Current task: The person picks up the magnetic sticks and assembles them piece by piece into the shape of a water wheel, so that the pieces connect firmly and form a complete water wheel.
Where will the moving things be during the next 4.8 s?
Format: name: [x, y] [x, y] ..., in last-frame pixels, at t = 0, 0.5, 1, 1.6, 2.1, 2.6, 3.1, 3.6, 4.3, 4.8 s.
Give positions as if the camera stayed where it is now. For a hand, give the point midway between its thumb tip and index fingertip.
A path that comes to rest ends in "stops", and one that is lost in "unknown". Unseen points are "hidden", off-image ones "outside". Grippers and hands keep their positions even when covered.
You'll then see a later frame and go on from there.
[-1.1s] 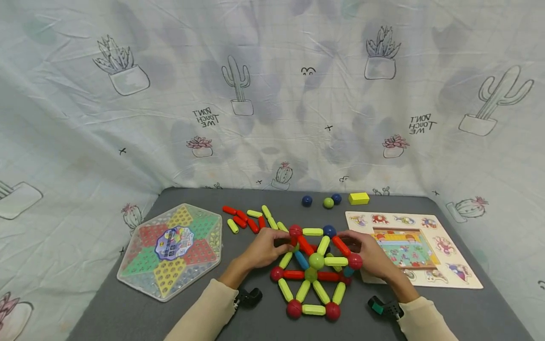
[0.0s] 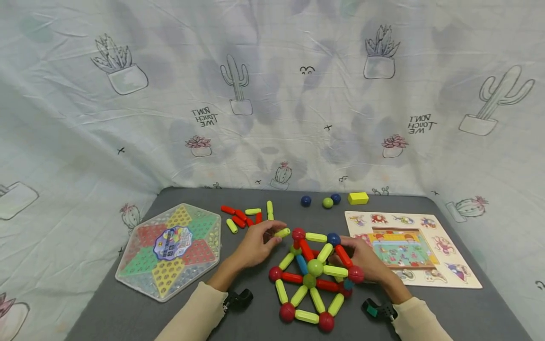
lime green magnetic stick: [283, 233] [277, 264] [282, 252] [301, 236] [305, 235] [305, 235] [305, 235] [305, 234] [302, 236] [291, 254]
dark blue magnetic ball: [306, 201] [306, 201] [306, 201] [306, 201] [306, 201] [306, 201] [305, 206] [306, 218] [302, 225] [291, 242]
left hand: [281, 238] [278, 270] [282, 261] [300, 245] [299, 221] [304, 197] [309, 207] [305, 217] [296, 240] [286, 253]
right hand: [328, 258] [327, 259] [341, 272] [332, 248] [331, 255] [332, 255] [332, 256] [331, 255] [328, 251] [321, 257]

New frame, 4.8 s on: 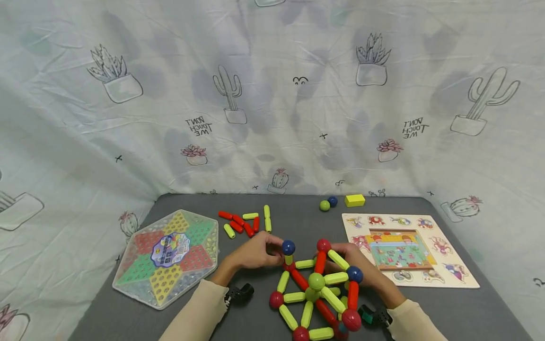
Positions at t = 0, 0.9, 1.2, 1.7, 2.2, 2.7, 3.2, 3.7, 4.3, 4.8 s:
magnetic stick-and-ball wheel structure: [315, 289] [314, 294] [314, 295] [315, 294] [315, 294] [315, 294] [313, 282] [308, 276] stops
lime green magnetic stick: [289, 259] [285, 267] [284, 267] [284, 267] [285, 267] [285, 266] [297, 248] [298, 242] stops
dark blue magnetic ball: [289, 247] [284, 255] [283, 255] [283, 257] [284, 255] [285, 254] [297, 237] [299, 230] stops
lime green magnetic stick: [268, 224] [272, 243] [282, 232] [298, 245] [305, 252] [302, 252] [315, 243] [315, 237] stops
red magnetic stick: [256, 224] [256, 224] [256, 224] [256, 224] [256, 224] [256, 224] [256, 224] [256, 224] [256, 224] [257, 239]
left hand: [284, 258] [272, 246] [283, 236] [301, 245] [304, 251] [286, 276] [294, 256] [293, 248] [255, 231] [257, 239]

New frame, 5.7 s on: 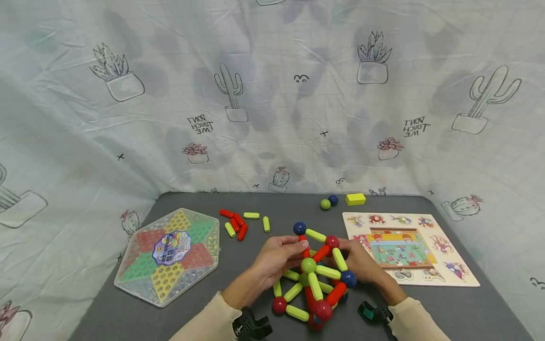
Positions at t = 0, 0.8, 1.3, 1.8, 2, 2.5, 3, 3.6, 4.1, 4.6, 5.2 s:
magnetic stick-and-ball wheel structure: [309, 274] [309, 274] [309, 273] [309, 274] [309, 274] [306, 269] [308, 271] [304, 260] [303, 261] [304, 260] [304, 251]
dark blue magnetic ball: [300, 228] [299, 228] [299, 228] [297, 232] [297, 233] [289, 230] [293, 232] [319, 222] [326, 228] [337, 236] [342, 242]
lime green magnetic stick: [316, 235] [316, 234] [315, 234] [315, 237] [314, 238] [306, 232] [310, 234] [328, 236] [331, 243] [336, 252] [335, 260]
red magnetic stick: [304, 246] [305, 247] [304, 247] [302, 248] [302, 248] [297, 245] [299, 247] [311, 234] [314, 235] [322, 240] [323, 243]
left hand: [305, 243] [302, 246] [296, 235] [298, 242] [298, 249] [287, 246] [286, 308] [267, 274] [268, 284] [271, 268] [269, 247]
right hand: [322, 262] [323, 262] [323, 262] [323, 262] [322, 260] [322, 252] [326, 250] [330, 248] [329, 246] unknown

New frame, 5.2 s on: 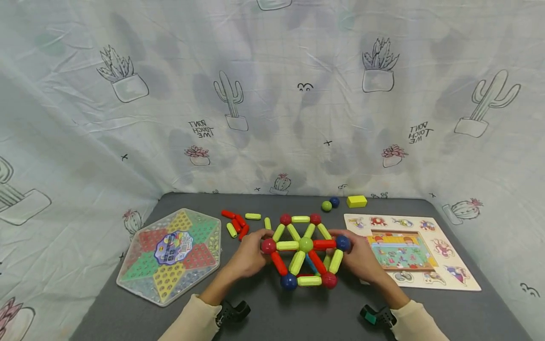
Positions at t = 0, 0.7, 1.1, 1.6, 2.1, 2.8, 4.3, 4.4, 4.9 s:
dark blue magnetic ball: [343, 243] [345, 271] [345, 272] [344, 278] [344, 275] stops
lime green magnetic stick: [336, 261] [331, 281] [331, 282] [331, 288] [331, 283] stops
red magnetic stick: [324, 244] [327, 269] stops
left hand: [270, 248] [277, 236] [279, 243] [289, 253] [281, 257] [287, 250] [244, 225] [240, 226] [244, 235]
right hand: [327, 244] [328, 240] [324, 243] [312, 255] stops

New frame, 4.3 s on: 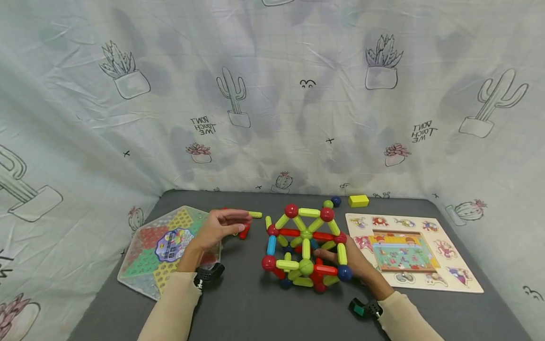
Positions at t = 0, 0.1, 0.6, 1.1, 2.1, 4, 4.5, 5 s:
magnetic stick-and-ball wheel structure: [307, 248] [306, 249] [306, 249] [306, 249] [306, 250] [299, 257] [298, 258] [293, 253]
lime green magnetic stick: [342, 254] [342, 254] [342, 255] [342, 255] [342, 255] [336, 264] [336, 267] [328, 258]
dark blue magnetic ball: [345, 273] [345, 273] [345, 274] [345, 274] [345, 274] [337, 285] [336, 289] [330, 278]
lime green magnetic stick: [330, 279] [330, 280] [331, 280] [331, 280] [331, 280] [324, 290] [322, 293] [317, 285]
red magnetic stick: [326, 269] [326, 269] [326, 270] [326, 270] [326, 270] [318, 281] [317, 283] [311, 274]
red magnetic stick: [244, 232] [244, 232] [248, 236] [256, 227] [294, 258] [284, 265] [283, 267] [279, 260]
left hand: [245, 223] [242, 225] [245, 234] [255, 231] [294, 260] [275, 243] [276, 258] [270, 252]

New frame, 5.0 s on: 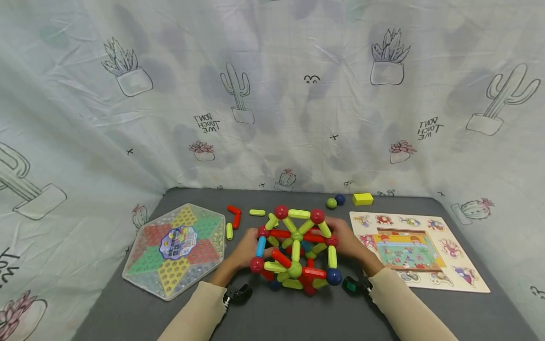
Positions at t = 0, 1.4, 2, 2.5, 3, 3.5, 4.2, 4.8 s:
dark blue magnetic ball: [340, 200] [340, 200] [340, 200] [339, 198] [342, 200] [301, 219] [267, 252] [269, 249]
lime green magnetic ball: [331, 204] [331, 204] [331, 204] [331, 204] [323, 205] [319, 205] [312, 204] [312, 204]
right hand: [314, 232] [333, 245] [347, 201] [339, 194] [341, 199] [305, 218] [262, 251] [295, 244]

